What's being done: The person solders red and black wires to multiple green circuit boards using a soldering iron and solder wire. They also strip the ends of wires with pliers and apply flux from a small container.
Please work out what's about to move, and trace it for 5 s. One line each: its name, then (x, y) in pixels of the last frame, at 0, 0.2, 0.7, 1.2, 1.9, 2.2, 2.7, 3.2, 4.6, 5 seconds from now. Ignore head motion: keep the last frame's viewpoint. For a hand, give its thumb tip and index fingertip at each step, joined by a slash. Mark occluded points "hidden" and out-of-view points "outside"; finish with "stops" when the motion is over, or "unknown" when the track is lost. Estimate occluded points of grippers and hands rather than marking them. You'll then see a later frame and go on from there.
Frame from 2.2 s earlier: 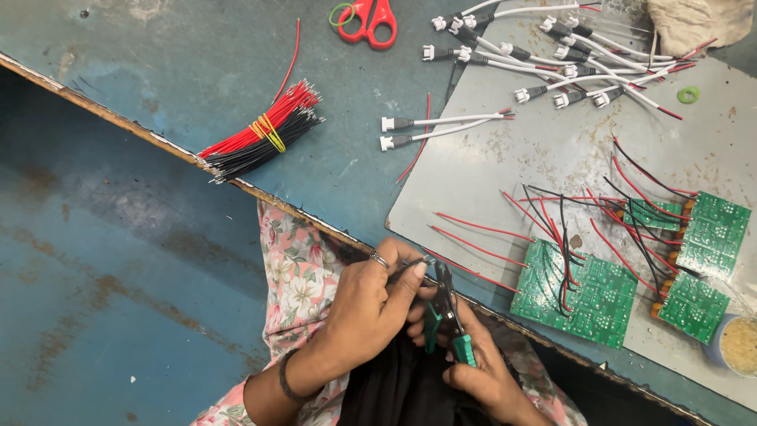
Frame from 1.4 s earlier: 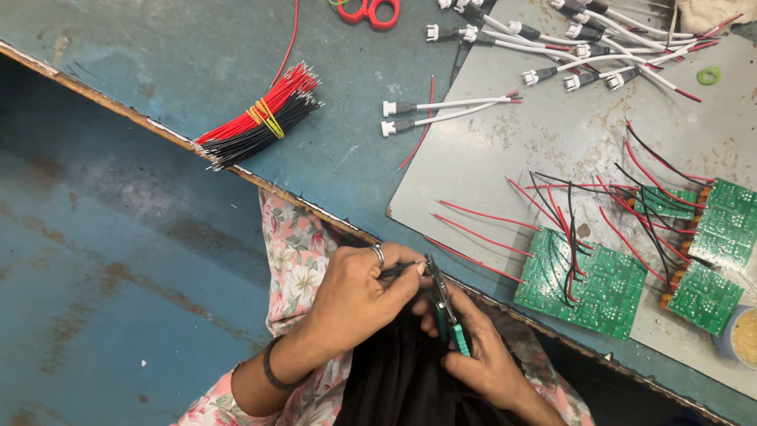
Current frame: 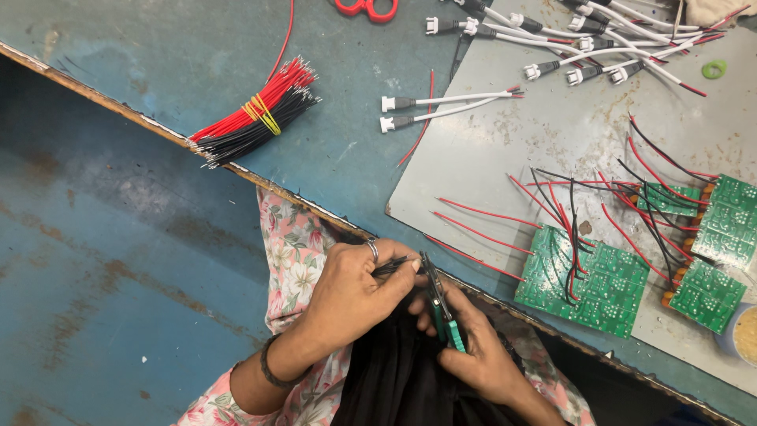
green-handled wire stripper pliers: (441, 304) (442, 304) (444, 302) (439, 302) (437, 303) (444, 304) outside outside outside outside
small bunch of black wires: (389, 267) (390, 267) (400, 252) (393, 275) (389, 274) (396, 273) (409, 251) (550, 284) (687, 375) (697, 401)
left hand: (410, 265)/(416, 260) (410, 265)/(415, 260) (407, 254)/(401, 247) (411, 271)/(415, 267) (407, 270)/(413, 265) (410, 271)/(416, 262) (402, 255)/(413, 259) (552, 288)/(559, 280) (715, 394)/(731, 388) (705, 409)/(711, 402)
right hand: (447, 360)/(421, 280) (445, 358)/(419, 284) (453, 364)/(419, 285) (449, 362)/(419, 278) (449, 363)/(419, 284) (455, 363)/(423, 288) outside (722, 220)/(726, 185) (701, 381)/(732, 376) (741, 412)/(755, 395)

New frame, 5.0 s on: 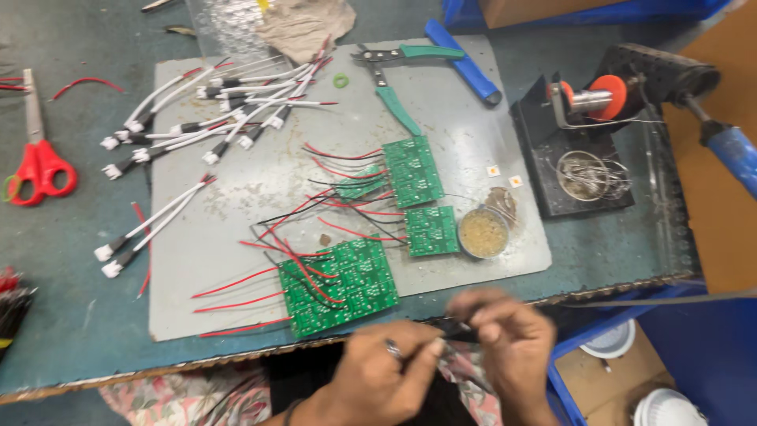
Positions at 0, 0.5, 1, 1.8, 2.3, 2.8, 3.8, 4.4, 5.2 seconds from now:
small bunch of black wires: (442, 338) (374, 328) (381, 337) (379, 341) (379, 344) (373, 346) (371, 350) (370, 345) (363, 330)
small blue flux container: (483, 233) (469, 239) (448, 311) (427, 316) (425, 318) (420, 325) (414, 327) (421, 318) (424, 316)
left hand: (434, 346)/(433, 339) (380, 332)/(380, 332) (383, 343)/(381, 347) (384, 346)/(382, 343) (386, 343)/(378, 349) (384, 340)/(370, 355) (381, 345)/(367, 358) (379, 341)/(367, 354) (371, 331)/(365, 336)
right hand: (478, 321)/(487, 297) (449, 261)/(511, 210) (433, 328)/(492, 300) (411, 335)/(467, 311) (409, 335)/(466, 314) (406, 337)/(460, 329) (397, 336)/(452, 338) (407, 331)/(461, 326) (410, 337)/(481, 297)

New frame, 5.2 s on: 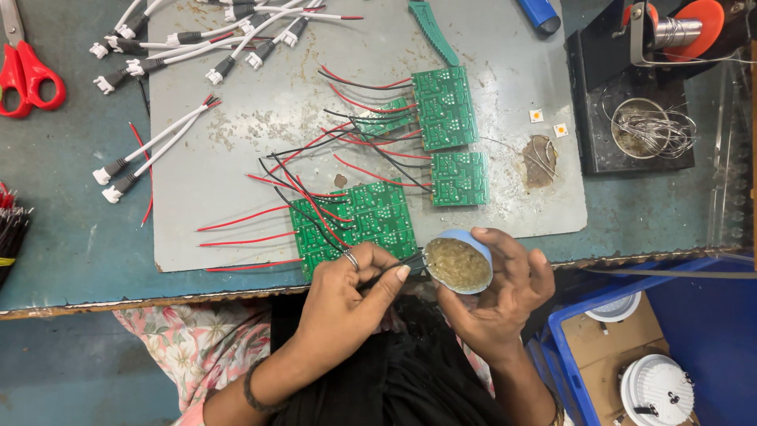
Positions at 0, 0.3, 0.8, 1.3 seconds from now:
left hand: (402, 272)/(394, 276) (403, 277)/(392, 276) (400, 281)/(390, 280) (387, 276)/(381, 287)
right hand: (441, 282)/(536, 248) (441, 282)/(542, 241) (446, 278)/(553, 231) (447, 279)/(554, 232)

